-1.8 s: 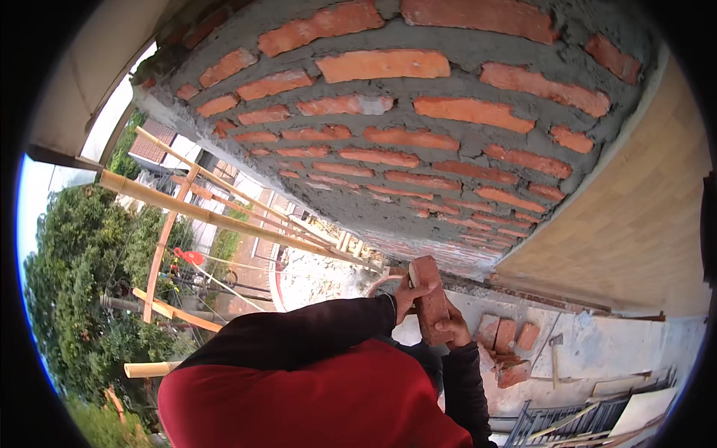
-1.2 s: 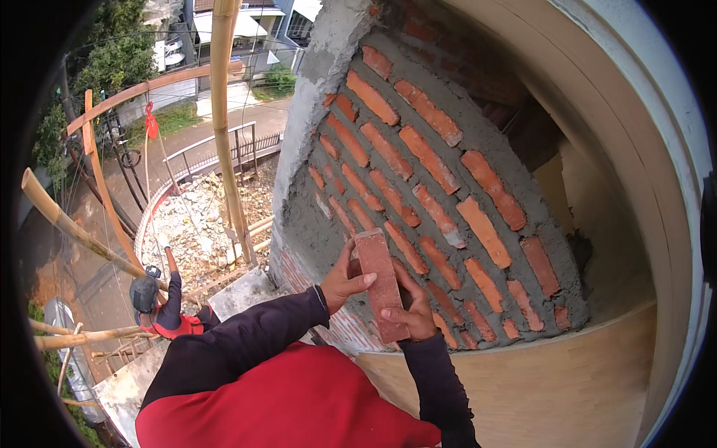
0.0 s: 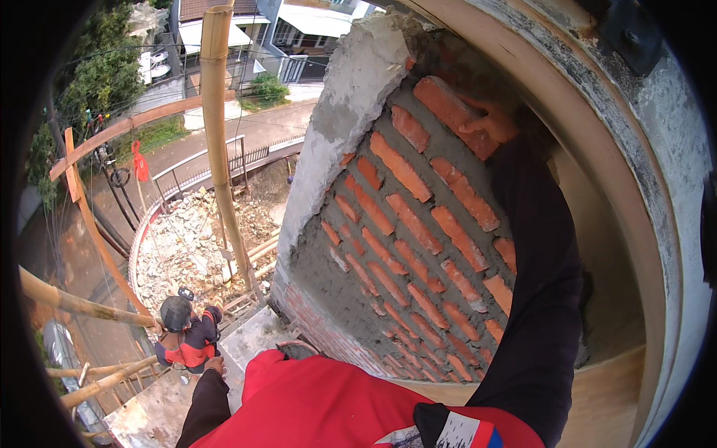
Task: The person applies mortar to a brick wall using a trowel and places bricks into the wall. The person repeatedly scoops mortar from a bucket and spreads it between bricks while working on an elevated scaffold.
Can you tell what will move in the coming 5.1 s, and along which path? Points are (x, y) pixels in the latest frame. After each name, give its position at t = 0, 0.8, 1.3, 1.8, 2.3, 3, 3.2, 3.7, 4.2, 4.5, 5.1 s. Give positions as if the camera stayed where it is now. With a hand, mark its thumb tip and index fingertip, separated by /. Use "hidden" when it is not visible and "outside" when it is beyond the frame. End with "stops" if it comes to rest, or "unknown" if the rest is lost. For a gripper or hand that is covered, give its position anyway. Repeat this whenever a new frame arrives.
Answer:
wooden-handled trowel: hidden hidden hidden (302, 373) (302, 373) (332, 378) (392, 333) (538, 179) (523, 151) (511, 142) (494, 144)
left hand: (221, 356)/(222, 358) (221, 364)/(223, 365) (225, 371)/(221, 369) (235, 366)/(234, 370) (302, 422)/(280, 403) (302, 393)/(281, 383) (321, 291)/(310, 280) (458, 90)/(458, 77) (444, 92)/(459, 76) (444, 94)/(453, 77) (440, 91)/(443, 76)
right hand: (464, 130)/(454, 99) (467, 134)/(457, 100) (464, 118)/(460, 100) (486, 116)/(492, 104) (319, 367)/(326, 368) (353, 387)/(350, 388) (407, 375)/(397, 363) (549, 207)/(544, 187) (522, 158)/(524, 143) (510, 137)/(507, 130) (484, 133)/(494, 132)

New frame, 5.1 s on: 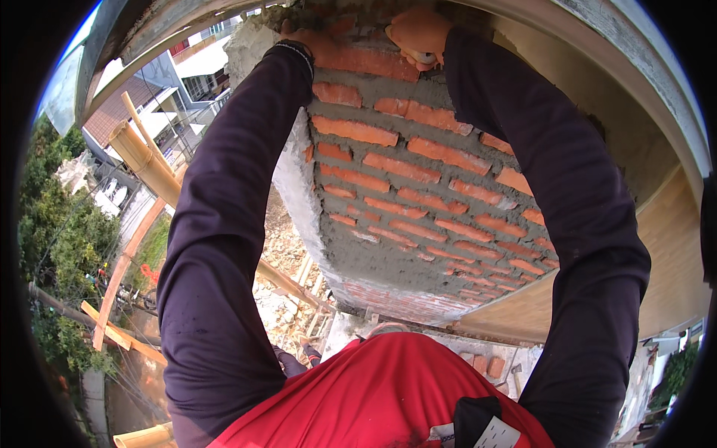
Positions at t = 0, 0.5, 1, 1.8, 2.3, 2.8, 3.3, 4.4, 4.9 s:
wooden-handled trowel: (421, 54) (438, 65) (408, 56) (449, 208) (457, 314) (382, 348) (359, 369) (363, 366) (347, 339)
red clay brick: (466, 360) (466, 360) (466, 360) (466, 360) (466, 360) (466, 360) (461, 361) (460, 364) (527, 349)
left hand: (340, 44)/(335, 30) (341, 43)/(340, 28) (338, 42)/(331, 30) (316, 46)/(312, 30) (457, 318)/(452, 329) (389, 353)/(385, 359) (375, 378)/(372, 387) (376, 376)/(372, 383) (354, 349)/(353, 354)
right hand: (406, 51)/(414, 44) (418, 41)/(414, 32) (401, 60)/(398, 51) (450, 257)/(457, 232) (461, 346)/(468, 332) (461, 384)/(465, 389) (459, 359)/(472, 357) (462, 361)/(463, 367) (529, 361)/(527, 340)

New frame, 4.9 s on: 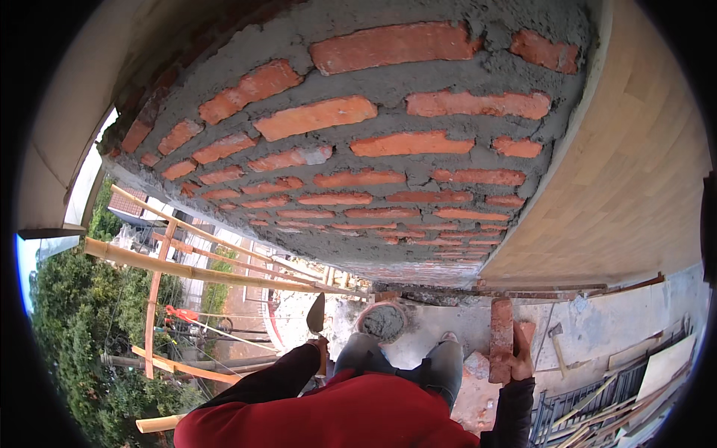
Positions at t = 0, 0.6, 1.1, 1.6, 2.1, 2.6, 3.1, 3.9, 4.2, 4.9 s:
wooden-handled trowel: (318, 330) (323, 366) (326, 373) (328, 381) (324, 385) (320, 378) (312, 361) (249, 291) (169, 222) (210, 2)
red clay brick: (501, 339) (182, 58) (193, 71) (201, 70) (202, 70) (209, 67) (199, 74) (164, 95) (132, 115) (219, 64)
left hand: (325, 339)/(326, 345) (342, 370)/(343, 374) (344, 390)/(345, 393) (339, 382)/(341, 381) (334, 381)/(338, 382) (332, 376)/(336, 378) (326, 364)/(329, 364) (262, 302)/(273, 304) (191, 233)/(212, 226) (205, 60)/(210, 45)
right hand: (499, 360)/(510, 321) (201, 60)/(180, 35) (202, 64)/(185, 59) (212, 65)/(194, 62) (212, 63)/(199, 59) (219, 62)/(205, 54) (215, 65)/(196, 61) (152, 74)/(165, 55) (183, 269)/(190, 228) (206, 3)/(221, 5)

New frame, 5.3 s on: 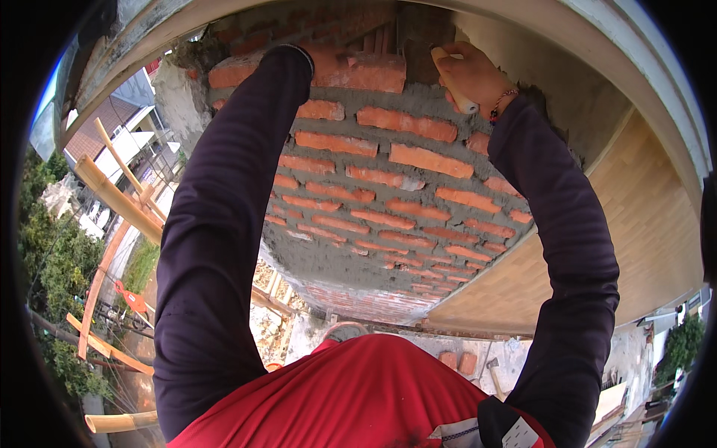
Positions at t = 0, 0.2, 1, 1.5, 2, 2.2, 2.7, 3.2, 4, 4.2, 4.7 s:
wooden-handled trowel: (440, 58) (439, 62) (392, 58) (428, 79) (373, 285) (343, 314) (323, 348) (312, 359) (305, 324) (295, 327) (278, 341)
red clay brick: (448, 361) (448, 361) (448, 361) (448, 361) (448, 361) (448, 361) (448, 361) (447, 362) (481, 328) (484, 319) (522, 141)
left hand: (355, 64)/(349, 52) (352, 65)/(346, 52) (292, 63)/(313, 59) (309, 52)/(305, 54) (380, 293)/(386, 303) (346, 315)/(345, 328) (323, 361)/(320, 371) (321, 378)/(316, 382) (312, 332)/(308, 341) (305, 335)/(303, 346) (294, 356)/(295, 359)
right hand: (435, 62)/(436, 56) (435, 67)/(436, 57) (389, 59)/(388, 64) (435, 112)/(438, 92) (388, 320)/(391, 300) (398, 349)/(401, 343) (430, 376)/(442, 377) (439, 368)/(453, 363) (484, 331)/(473, 323) (485, 321)/(478, 309) (529, 167)/(520, 105)

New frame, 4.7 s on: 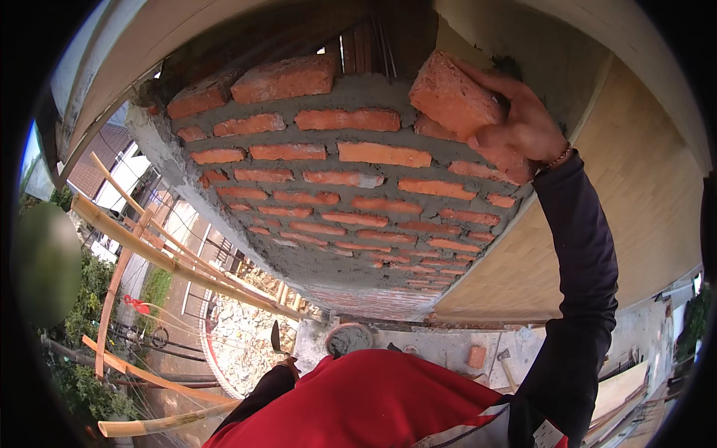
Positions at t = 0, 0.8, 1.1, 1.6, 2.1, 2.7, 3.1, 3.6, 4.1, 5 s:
wooden-handled trowel: (279, 347) (305, 383) (315, 396) (311, 379) (323, 224) (508, 73) (465, 37) (446, 52) (445, 51) (473, 67)
red clay brick: (468, 114) (402, 74) stops
left hand: (295, 361)/(297, 363) (327, 388)/(326, 388) (325, 386)/(324, 384) (314, 373)/(319, 377) (363, 249)/(371, 256) (373, 51)/(355, 49) (373, 58)/(357, 62) stops
right hand: (479, 144)/(457, 72) (404, 83)/(371, 60) (422, 81)/(383, 57) (427, 76)/(397, 46) (379, 280)/(375, 242) (536, 117)/(526, 104) (493, 68)/(485, 51) (458, 64)/(450, 51) (454, 69)/(448, 53) (491, 88)/(485, 71)

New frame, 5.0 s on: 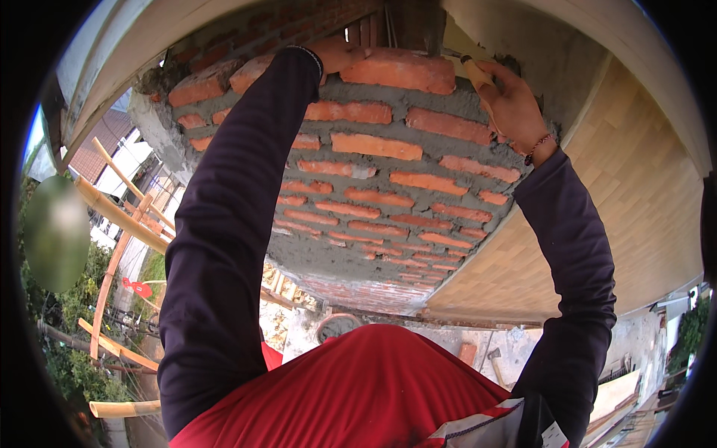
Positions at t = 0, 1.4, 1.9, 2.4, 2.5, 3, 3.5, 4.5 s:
wooden-handled trowel: (466, 63) (433, 262) (396, 313) (334, 332) (329, 332) (408, 369) (407, 369) (310, 322)
broken cement-stained brick: hidden hidden hidden (428, 377) (428, 377) (428, 377) (418, 389) (536, 175)
left hand: (368, 52)/(352, 59) (360, 239)/(359, 241) (342, 332)/(341, 339) (335, 332)/(333, 341) (333, 335)/(329, 343) (411, 380)/(402, 385) (418, 384)/(405, 387) (318, 329)/(313, 331)
right hand: (483, 84)/(479, 67) (442, 297)/(447, 285) (407, 336)/(411, 331) (392, 357)/(393, 354) (413, 370)/(416, 370) (424, 383)/(422, 397) (421, 386)/(423, 405) (551, 205)/(550, 145)

